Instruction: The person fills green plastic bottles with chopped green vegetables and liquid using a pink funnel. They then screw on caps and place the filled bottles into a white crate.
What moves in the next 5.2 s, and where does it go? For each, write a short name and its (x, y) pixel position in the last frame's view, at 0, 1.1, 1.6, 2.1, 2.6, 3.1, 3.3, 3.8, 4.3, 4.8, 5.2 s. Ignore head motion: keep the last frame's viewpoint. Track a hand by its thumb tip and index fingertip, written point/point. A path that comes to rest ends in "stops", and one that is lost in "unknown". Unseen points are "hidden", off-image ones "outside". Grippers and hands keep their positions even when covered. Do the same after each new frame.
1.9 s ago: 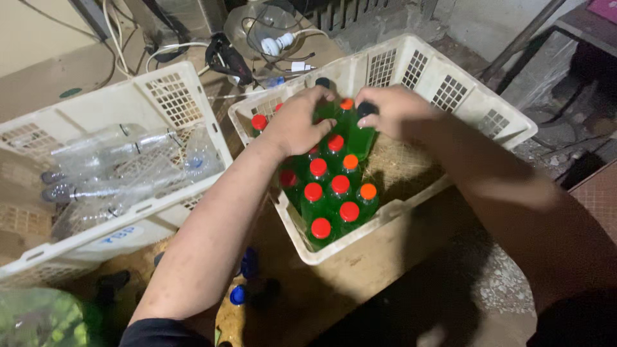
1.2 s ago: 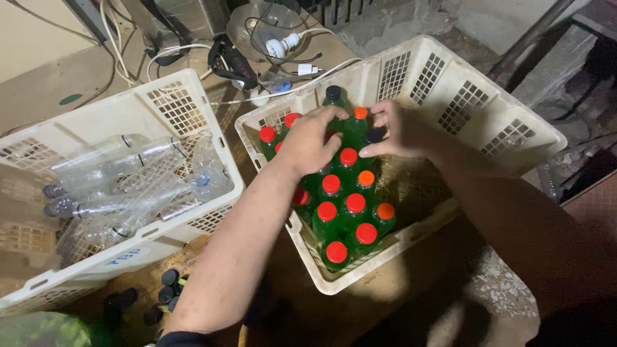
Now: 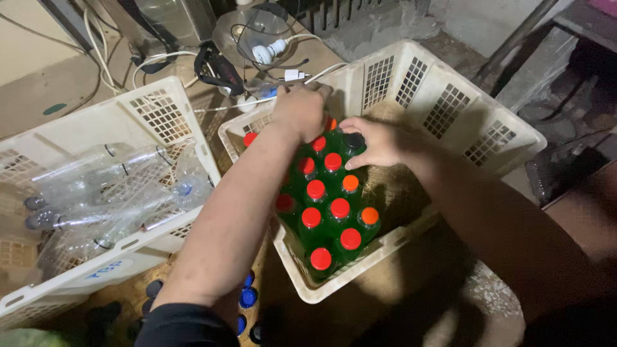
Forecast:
green-filled bottle with black cap: (352, 151) (352, 152) (354, 151) (358, 163) (358, 163) (358, 163) (358, 163) (358, 163) (358, 163) hidden hidden
clear plastic bottle: hidden hidden hidden hidden hidden hidden (116, 218) (101, 196) (47, 175) outside outside
left hand: (322, 117)/(325, 94) (317, 109)/(321, 99) (311, 122)/(320, 98) (285, 124)/(283, 96) (135, 129)/(122, 102) (63, 183)/(45, 163) (58, 195)/(40, 178) (17, 165)/(15, 173) (79, 170)/(27, 162) outside outside
right hand: (350, 167)/(342, 126) (356, 173)/(346, 123) (354, 172)/(352, 115) (354, 125)/(364, 85) (224, 131)/(220, 76) (103, 215)/(94, 173) (143, 232)/(117, 207) (136, 208)/(121, 183) (103, 206)/(86, 168) (83, 212)/(60, 178) outside

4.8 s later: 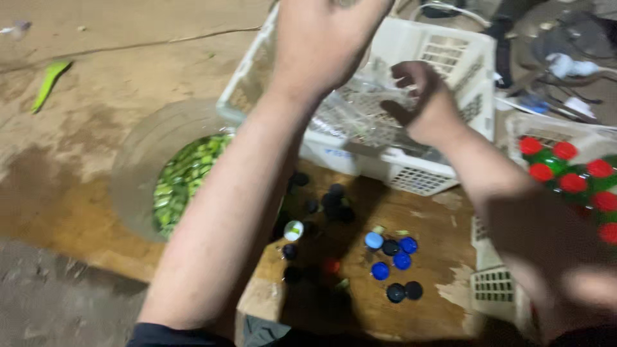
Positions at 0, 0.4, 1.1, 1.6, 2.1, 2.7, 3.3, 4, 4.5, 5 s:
clear plastic bottle: (277, 77) (148, 101) (141, 136) (133, 136) (134, 139) (145, 141) (147, 148) (135, 140) stops
pink funnel: (241, 176) (241, 176) (253, 176) (211, 160) (184, 132) (172, 103) (166, 120) (128, 88) (128, 88) (122, 83)
left hand: outside (180, 106)/(136, 64) (168, 140)/(124, 114) (163, 136)/(118, 112) (164, 138)/(120, 114) (174, 149)/(128, 114) (173, 157)/(135, 112) (159, 142)/(110, 109) (152, 143)/(103, 110) (154, 136)/(108, 108)
right hand: (382, 105)/(396, 68) (315, 112)/(317, 84) (257, 159)/(244, 160) (216, 153)/(202, 147) (210, 138)/(217, 138) (207, 100)/(223, 105) (180, 95)/(196, 96) (213, 233)/(213, 207) (239, 209)/(232, 197) (222, 210)/(195, 195)

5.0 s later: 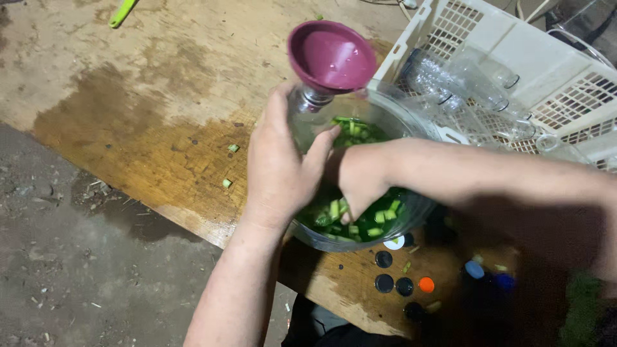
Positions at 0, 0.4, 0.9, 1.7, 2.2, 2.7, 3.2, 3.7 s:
clear plastic bottle: (310, 123) (310, 124) (327, 139) (338, 157) stops
pink funnel: (331, 59) (314, 57) (338, 77) (353, 106) stops
clear plastic cup: (333, 207) (381, 171) (527, 91) (582, 69) (566, 66) (588, 63) (599, 66) outside
left hand: (334, 130)/(299, 83) (336, 131)/(304, 84) (351, 150)/(324, 96) (358, 168)/(335, 97) (357, 167)/(334, 96) (357, 167)/(336, 94) stops
right hand: (349, 221)/(312, 193) (384, 204)/(353, 146) (422, 138)/(453, 35) (405, 110)/outside (412, 96)/outside (417, 89)/outside (448, 82)/outside (438, 65)/outside

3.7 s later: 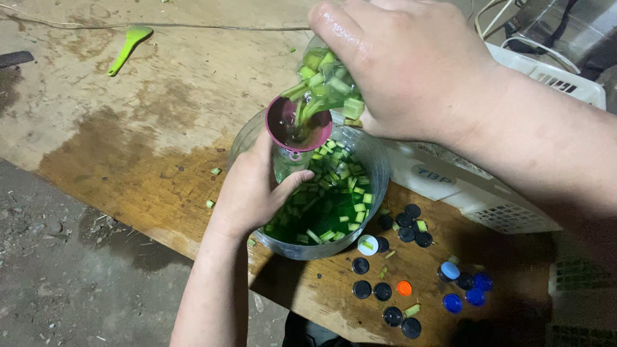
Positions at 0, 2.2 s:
clear plastic cup: (331, 79) (359, 71)
right hand: (344, 83)/(324, 32) (348, 112)/(354, 16)

